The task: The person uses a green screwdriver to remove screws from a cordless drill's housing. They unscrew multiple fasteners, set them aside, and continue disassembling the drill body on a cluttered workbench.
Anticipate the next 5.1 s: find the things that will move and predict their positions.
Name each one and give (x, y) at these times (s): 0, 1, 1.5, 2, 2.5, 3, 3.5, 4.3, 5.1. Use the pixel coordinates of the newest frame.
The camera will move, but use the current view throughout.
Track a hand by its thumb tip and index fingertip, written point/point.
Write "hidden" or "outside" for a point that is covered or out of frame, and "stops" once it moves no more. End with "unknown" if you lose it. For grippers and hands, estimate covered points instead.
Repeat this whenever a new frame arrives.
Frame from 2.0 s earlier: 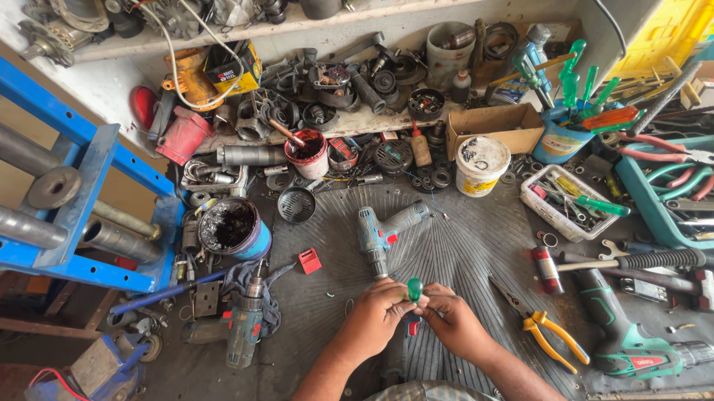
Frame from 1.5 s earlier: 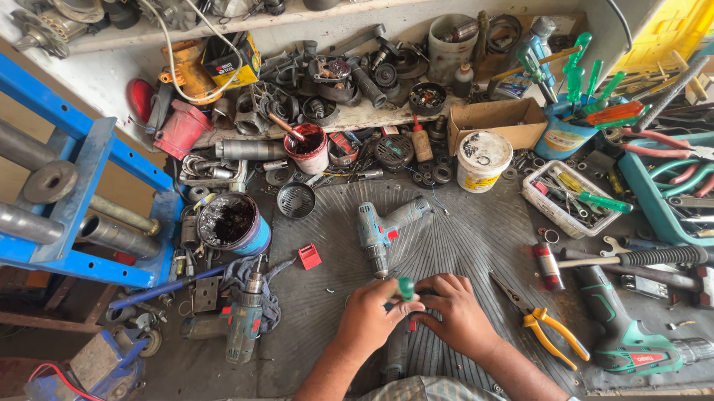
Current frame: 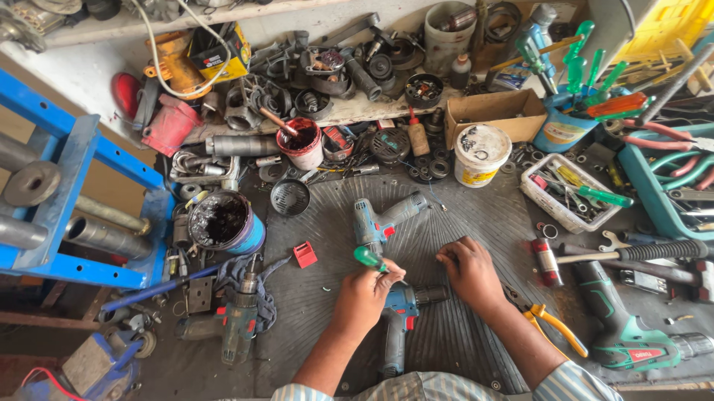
green-handled screwdriver: (374, 262) (408, 275) (417, 274) (418, 274) (408, 273) (399, 244) (414, 240) hidden (406, 247)
left hand: (400, 274)/(397, 270) (404, 277)/(413, 273) (400, 265)/(409, 264) (405, 267)/(405, 264) (400, 279)/(399, 273) (363, 244)/(370, 237) (407, 248)/(406, 224) (436, 262)/(422, 243) (409, 254)/(403, 237)
right hand: (437, 255)/(442, 251) (417, 271)/(411, 259) (417, 280)/(409, 256) (421, 279)/(403, 264) (417, 262)/(419, 281) (418, 246)/(410, 254) (401, 242)/(397, 237) (414, 259)/(417, 257) (407, 257)/(396, 255)

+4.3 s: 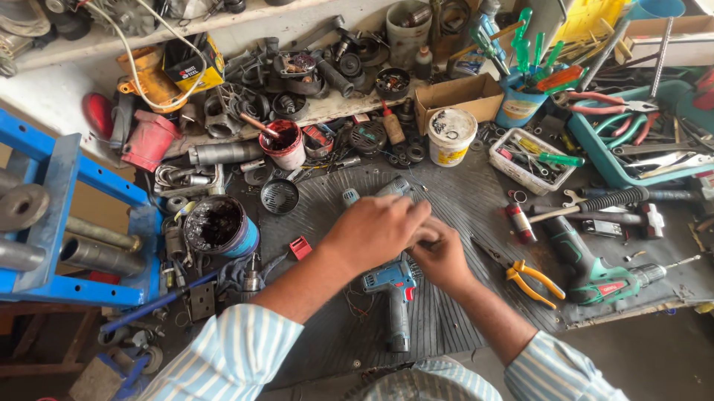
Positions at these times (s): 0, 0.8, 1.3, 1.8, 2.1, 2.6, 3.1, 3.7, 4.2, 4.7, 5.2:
green-handled screwdriver: hidden (394, 225) (395, 230) (393, 225) (392, 221) (404, 231) (407, 236) (402, 231) (397, 227) (391, 228) (394, 223)
left hand: (423, 233)/(408, 218) (398, 229)/(391, 215) (400, 234)/(400, 212) (419, 235)/(407, 216) (408, 225)/(390, 217) (404, 254)/(396, 249) (404, 254)/(410, 250) (394, 233)/(407, 208) (416, 226)/(390, 215) (411, 221)/(387, 221) (405, 228)/(401, 210)
right hand: (402, 238)/(404, 235) (396, 235)/(385, 235) (395, 237)/(386, 238) (395, 251)/(394, 247) (411, 233)/(397, 217) (406, 214)/(399, 217) (401, 226)/(406, 228) (385, 239)/(382, 215) (397, 248)/(402, 239) (393, 249)/(395, 230) (399, 244)/(394, 235)

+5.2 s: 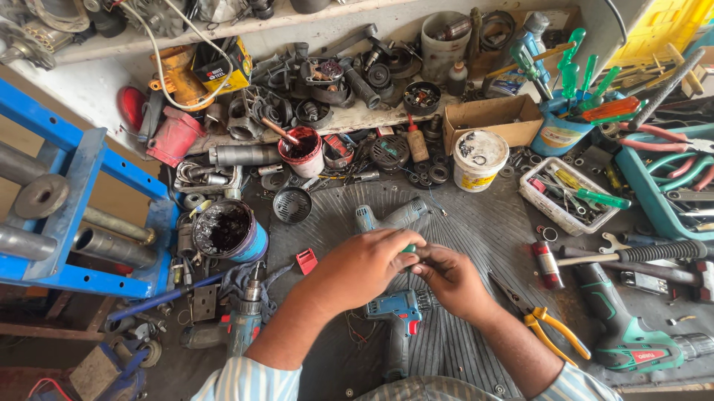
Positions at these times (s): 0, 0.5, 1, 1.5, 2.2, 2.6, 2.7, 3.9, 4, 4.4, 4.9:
green-handled screwdriver: (409, 250) (409, 249) (410, 250) (410, 252) (404, 259) (407, 259) (403, 266) (455, 286) (451, 292) (447, 296) (435, 301)
left hand: (418, 260)/(417, 239) (419, 260)/(416, 242) (426, 265)/(419, 235) (421, 263)/(414, 240) (427, 273)/(396, 253) (397, 286)/(401, 275) (404, 299)/(405, 287) (409, 281)/(405, 279) (398, 269)/(400, 272) (387, 288)/(395, 291) (410, 335)/(412, 325)
right hand: (413, 271)/(409, 260) (412, 273)/(409, 265) (411, 273)/(409, 266) (411, 275)/(404, 268) (404, 286)/(407, 276) (408, 280)/(399, 270) (403, 284)/(400, 272) (477, 278)/(446, 300) (478, 280)/(443, 305) (468, 286)/(438, 311) (460, 291)/(429, 315)

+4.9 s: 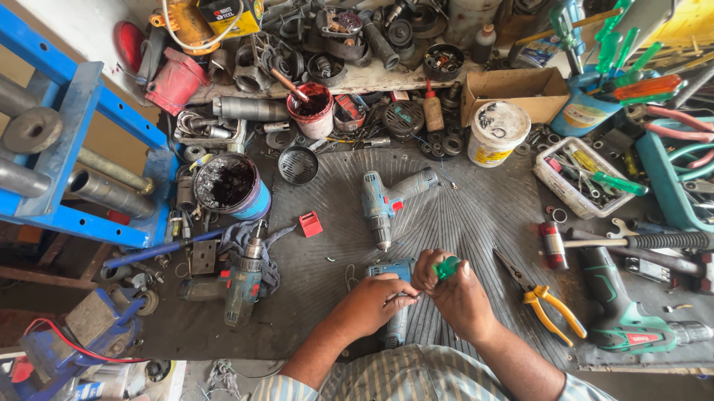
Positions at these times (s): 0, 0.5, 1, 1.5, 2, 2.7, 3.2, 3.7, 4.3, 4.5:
green-handled screwdriver: (443, 271) (431, 280) (432, 284) hidden hidden hidden hidden hidden hidden hidden
blue cordless drill with red trigger: (397, 288) (402, 288) (407, 287) (403, 321) (403, 321) (406, 328) (408, 339) (410, 339) (412, 338) (420, 343)
left hand: (411, 302)/(413, 294) (408, 309)/(411, 288) (413, 305)/(413, 284) (431, 290)/(444, 269) (447, 305)/(455, 269) (419, 295)/(419, 277) (434, 307)/(400, 286) (421, 294)/(406, 277) (428, 304)/(418, 277) (432, 284)/(404, 270)
right hand: (470, 262)/(434, 284) (446, 280)/(427, 282) (442, 280)/(435, 289) (458, 273)/(435, 289) (435, 265)/(420, 250) (393, 303)/(387, 274) (387, 310)/(392, 286) (388, 303)/(391, 290) (388, 310)/(390, 298) (394, 304)/(402, 272)

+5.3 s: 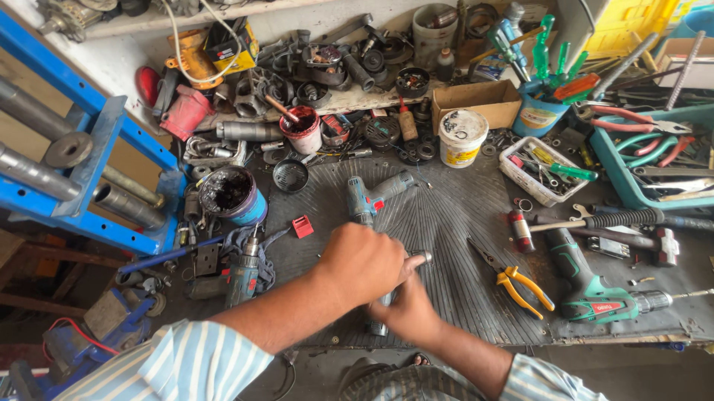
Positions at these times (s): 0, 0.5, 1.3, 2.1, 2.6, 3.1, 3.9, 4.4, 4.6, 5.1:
green-handled screwdriver: hidden hidden (394, 272) (395, 253) (392, 257) (391, 258) (409, 269) (408, 271) (407, 267) (393, 284)
round black plastic cup: (290, 175) (290, 175) (290, 175) (290, 175) (290, 175) (290, 175) (290, 175) (295, 173) (355, 175) (471, 198)
blue cordless drill with red trigger: (380, 303) (380, 305) (379, 280) stops
left hand: (418, 265)/(381, 258) (401, 270)/(388, 254) (389, 307)/(389, 290) (393, 303)/(389, 288) (391, 295)/(387, 285) (341, 260)/(348, 238) (337, 258)/(341, 256) (315, 185)/(310, 185) (373, 184)/(367, 183) (470, 217)/(484, 201)
right hand: (360, 292)/(367, 254) (366, 280)/(375, 253) (404, 258)/(394, 272) (405, 248)/(398, 256) (394, 247)/(390, 250) (397, 249)/(399, 247) (419, 256)/(405, 277) (413, 263)/(412, 279) (401, 266)/(399, 274) (383, 284)/(376, 289)

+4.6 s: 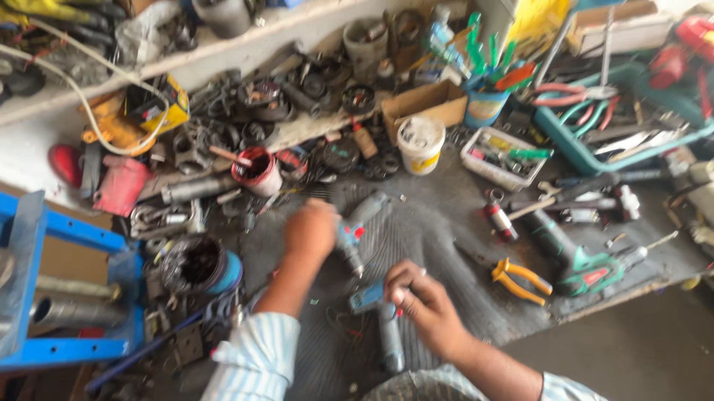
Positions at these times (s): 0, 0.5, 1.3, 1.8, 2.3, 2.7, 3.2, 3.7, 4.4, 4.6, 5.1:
green-handled screwdriver: (399, 294) (391, 318) (397, 304) (388, 298) (393, 294) (392, 298) (389, 297) (386, 293) (381, 289) (381, 291) (353, 321)
round black plastic cup: (320, 209) (439, 203) (422, 205) stops
left hand: (340, 211)/(333, 211) (442, 219)/(450, 200) (386, 314)/(400, 291) (386, 318)/(392, 285) (386, 317)/(395, 280) (403, 316)/(395, 281) (403, 316)/(402, 286) (398, 312)/(398, 273) (398, 314)/(385, 277) (388, 305)/(385, 291) (382, 319)/(379, 313)
right hand: (393, 297)/(393, 303) (381, 323)/(375, 327) (384, 313)/(381, 297) (389, 308)/(385, 302) (395, 307)/(391, 300) (396, 312)/(391, 301) (394, 314)/(390, 301) (391, 309)/(383, 289) (392, 314)/(385, 302) (393, 324)/(389, 310) (394, 324)/(393, 312)

